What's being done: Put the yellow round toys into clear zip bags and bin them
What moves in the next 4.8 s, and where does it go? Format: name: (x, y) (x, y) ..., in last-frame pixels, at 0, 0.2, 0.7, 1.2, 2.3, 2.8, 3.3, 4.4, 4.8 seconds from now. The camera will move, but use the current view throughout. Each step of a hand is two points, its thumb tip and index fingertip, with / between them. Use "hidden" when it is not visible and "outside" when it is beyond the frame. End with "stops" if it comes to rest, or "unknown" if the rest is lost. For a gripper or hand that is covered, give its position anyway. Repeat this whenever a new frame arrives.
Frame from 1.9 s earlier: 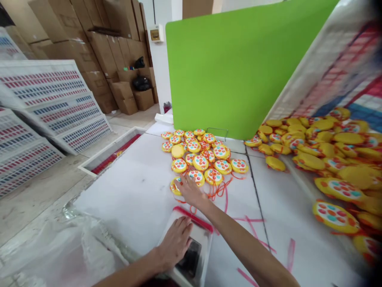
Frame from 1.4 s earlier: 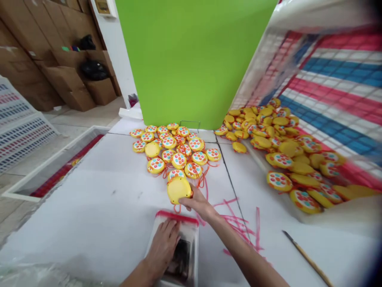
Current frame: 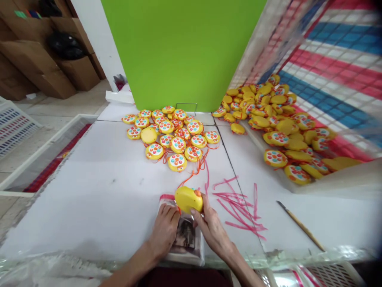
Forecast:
yellow round toy: (189, 199) (182, 205) (184, 228) (183, 243) (186, 237) (184, 236) hidden hidden hidden
yellow round toy: (177, 162) (177, 162) (177, 162) (177, 162) (177, 162) (177, 162) (175, 163) (180, 188) (192, 221)
clear zip bag: hidden (185, 239) (183, 232) (181, 243) (183, 238) (181, 236) hidden hidden hidden
left hand: (178, 217)/(183, 217) (179, 221)/(182, 224) (172, 205)/(172, 210) (172, 212)/(175, 221) (166, 213)/(169, 215) (163, 215)/(162, 221) unknown
right hand: (194, 209)/(194, 194) (190, 211)/(185, 197) (189, 216)/(186, 217) (174, 211)/(173, 213) (196, 209)/(195, 207) (204, 213)/(198, 217) (180, 172)/(175, 160) (187, 193)/(182, 181) (198, 212)/(196, 206)

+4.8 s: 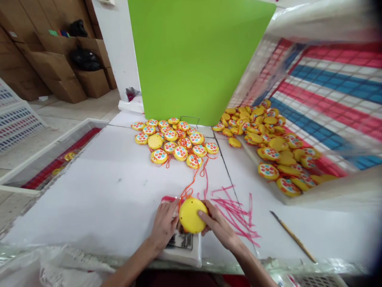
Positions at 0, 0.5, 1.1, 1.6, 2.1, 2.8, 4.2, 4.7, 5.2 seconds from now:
yellow round toy: (193, 215) (192, 195) (186, 220) (188, 249) (185, 245) (183, 233) (180, 234) hidden hidden
clear zip bag: (182, 242) (182, 242) (182, 241) (183, 246) (182, 245) (181, 234) (178, 235) hidden hidden
left hand: (175, 215)/(179, 201) (176, 213)/(180, 214) (165, 226)/(170, 218) (175, 210)/(176, 215) (174, 214)/(176, 221) (168, 208)/(170, 212) (163, 212)/(155, 217) unknown
right hand: (198, 210)/(196, 206) (197, 200)/(194, 192) (193, 217)/(187, 203) (189, 220)/(192, 228) (175, 210)/(173, 215) (247, 208)/(248, 214) (214, 215)/(205, 217) (188, 164)/(190, 153) (179, 162)/(179, 152)

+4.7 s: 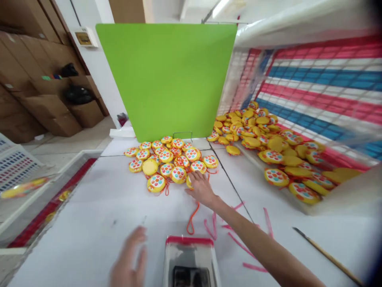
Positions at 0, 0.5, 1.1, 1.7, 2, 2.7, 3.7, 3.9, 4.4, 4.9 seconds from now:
yellow round toy: (178, 174) (177, 184) (190, 242) (197, 255) (201, 254) (207, 241) (190, 248) (192, 257) outside (189, 282)
clear zip bag: (191, 263) (191, 263) (191, 263) (191, 263) (191, 263) (191, 263) (191, 263) (181, 273) (179, 277) (173, 271)
orange cord loop: hidden hidden (151, 240) (158, 236) (158, 236) (158, 236) hidden hidden hidden hidden
right hand: (187, 189)/(188, 175) (177, 189)/(175, 177) (193, 252)/(188, 232) (196, 263)/(194, 243) (198, 258)/(195, 246) (213, 240)/(210, 231) (198, 253)/(190, 237) (199, 257)/(191, 241) (195, 279)/(192, 271) (214, 214)/(209, 202)

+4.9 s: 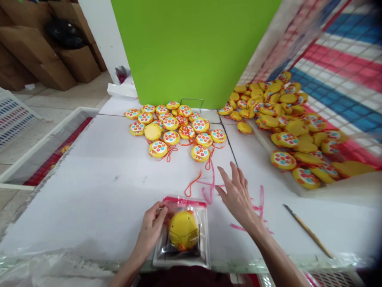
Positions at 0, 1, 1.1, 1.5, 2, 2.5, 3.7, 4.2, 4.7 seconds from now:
yellow round toy: (183, 230) (183, 250) (183, 248) (182, 245) (183, 244) (183, 240) (182, 239) outside hidden
clear zip bag: (182, 234) (183, 247) (183, 245) (181, 240) (182, 240) (182, 237) (180, 242) outside hidden
left hand: (169, 206)/(171, 210) (172, 216)/(177, 219) (173, 216)/(177, 217) (169, 214)/(171, 213) (169, 214)/(172, 215) (168, 216)/(169, 217) (163, 227)/(158, 230) (77, 205)/(74, 192) (128, 217)/(131, 207)
right hand: (217, 184)/(214, 173) (172, 210)/(172, 213) (183, 202)/(182, 206) (224, 195)/(219, 193) (211, 191)/(209, 194) (244, 197)/(239, 179) (202, 216)/(197, 222) unknown

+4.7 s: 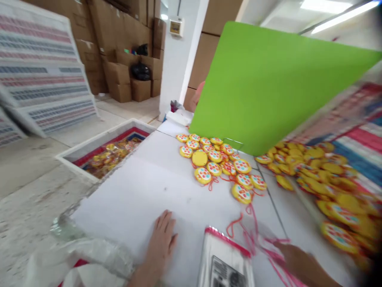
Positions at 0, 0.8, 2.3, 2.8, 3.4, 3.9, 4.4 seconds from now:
yellow round toy: (242, 194) (243, 190) (246, 230) (256, 270) (238, 256) outside outside
clear zip bag: (227, 261) (227, 261) (227, 261) (227, 261) outside outside outside
orange cord loop: (233, 225) (233, 225) (208, 216) (223, 233) (232, 254) (243, 279) (228, 280)
left hand: (172, 233)/(177, 222) (171, 230)/(175, 222) (229, 257)/(231, 257) (233, 255)/(237, 258) (228, 263)/(231, 257) (229, 244)/(229, 253) (230, 252)/(237, 260)
right hand: (279, 238)/(272, 239) (241, 197)/(240, 183) (261, 235)/(252, 228) (274, 266)/(256, 253) (254, 262)/(244, 241) (250, 264)/(244, 272) (232, 251)/(225, 252)

